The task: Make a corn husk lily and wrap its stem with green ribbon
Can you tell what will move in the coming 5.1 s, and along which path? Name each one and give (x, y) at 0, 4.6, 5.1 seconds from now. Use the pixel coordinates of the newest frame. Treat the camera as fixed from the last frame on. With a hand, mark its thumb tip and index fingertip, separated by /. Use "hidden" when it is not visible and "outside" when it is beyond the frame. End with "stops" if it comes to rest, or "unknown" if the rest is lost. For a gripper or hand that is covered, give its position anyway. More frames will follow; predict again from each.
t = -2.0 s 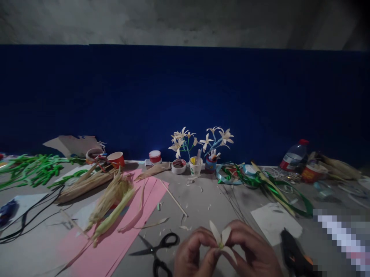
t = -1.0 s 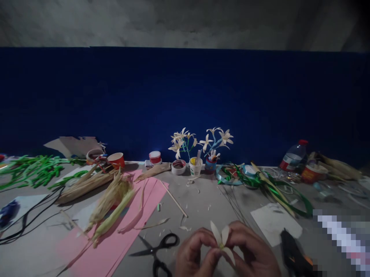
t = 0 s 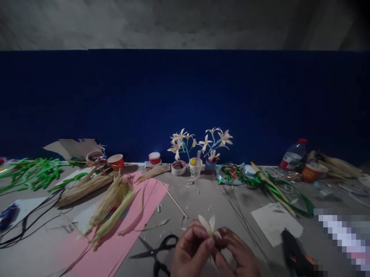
corn husk lily on a thin stem: (211, 234) (201, 225) (186, 217)
left hand: (210, 240)/(206, 243) (206, 231)/(201, 237) (191, 225)/(188, 231)

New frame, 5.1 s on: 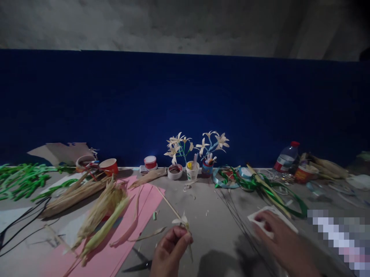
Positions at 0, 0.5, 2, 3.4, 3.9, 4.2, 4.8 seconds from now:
corn husk lily on a thin stem: (184, 224) (177, 225) (214, 231) (216, 235) (220, 242) (223, 251) (223, 251)
curled corn husk petal: hidden (196, 194) (224, 238) (225, 242) (226, 256) (231, 265) (228, 268)
left hand: (189, 233)/(186, 239) (183, 233)/(180, 241) (218, 243)/(213, 249) (221, 245)/(213, 251) (219, 252)/(216, 256) (220, 257)/(219, 264) (220, 258)/(219, 261)
right hand: (255, 225)/(255, 224) (192, 191)/(191, 188) (221, 235)/(222, 239) (222, 239)/(225, 244) (224, 247)/(227, 249) (227, 254)/(228, 257) (228, 256)/(227, 255)

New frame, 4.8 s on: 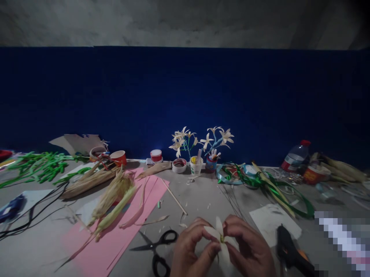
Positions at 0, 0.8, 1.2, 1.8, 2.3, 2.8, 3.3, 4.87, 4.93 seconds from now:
corn husk lily on a thin stem: (221, 239) (218, 237) (214, 236) (215, 241) (217, 242) (219, 244) (221, 244) (188, 222) (193, 224)
curled corn husk petal: (225, 253) (219, 253) (211, 248) (210, 254) hidden hidden hidden hidden hidden
left hand: (218, 244)/(217, 247) (216, 241)/(214, 247) (218, 248)/(211, 246) (215, 247)/(210, 250) (212, 245)/(212, 252) (213, 246)/(214, 254) (213, 247)/(215, 253) (193, 226)/(189, 229) (196, 227)/(191, 230)
right hand: (226, 243)/(225, 242) (224, 246)/(224, 238) (216, 243)/(222, 248) (219, 247)/(222, 250) (219, 248)/(221, 249) (220, 248)/(219, 249) (220, 247)/(220, 248) (208, 206)/(204, 205) (214, 214)/(210, 214)

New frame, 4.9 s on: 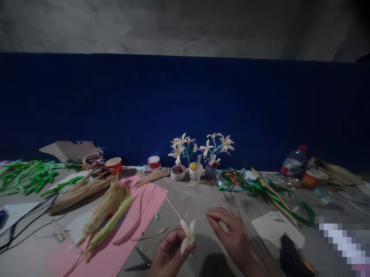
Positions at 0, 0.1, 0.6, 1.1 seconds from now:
corn husk lily on a thin stem: (189, 236) (194, 238) (208, 247) (209, 248)
curled corn husk petal: (207, 215) (211, 219) (228, 243) (221, 245)
left hand: (195, 242)/(191, 245) (198, 243)/(193, 245) (212, 253)/(205, 256) (213, 256)/(206, 258)
right hand: (210, 217)/(205, 216) (216, 226)/(212, 226) (229, 239)/(232, 234) unknown

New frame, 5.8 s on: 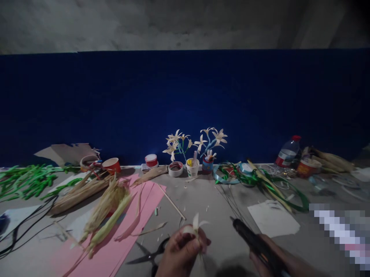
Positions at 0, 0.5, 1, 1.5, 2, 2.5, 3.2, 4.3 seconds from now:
corn husk lily on a thin stem: (196, 231) (146, 224) (163, 232) (197, 233) (207, 236) (209, 238) (209, 238) (212, 243)
curled corn husk petal: hidden (189, 240) (187, 239) (212, 240) (217, 250) stops
left hand: (198, 239)/(198, 247) (151, 228)/(152, 227) (164, 237)/(164, 231) (199, 246)/(200, 255) (208, 247)/(210, 258) (208, 249)/(213, 259) (209, 250)/(216, 257) (211, 255)/(210, 255)

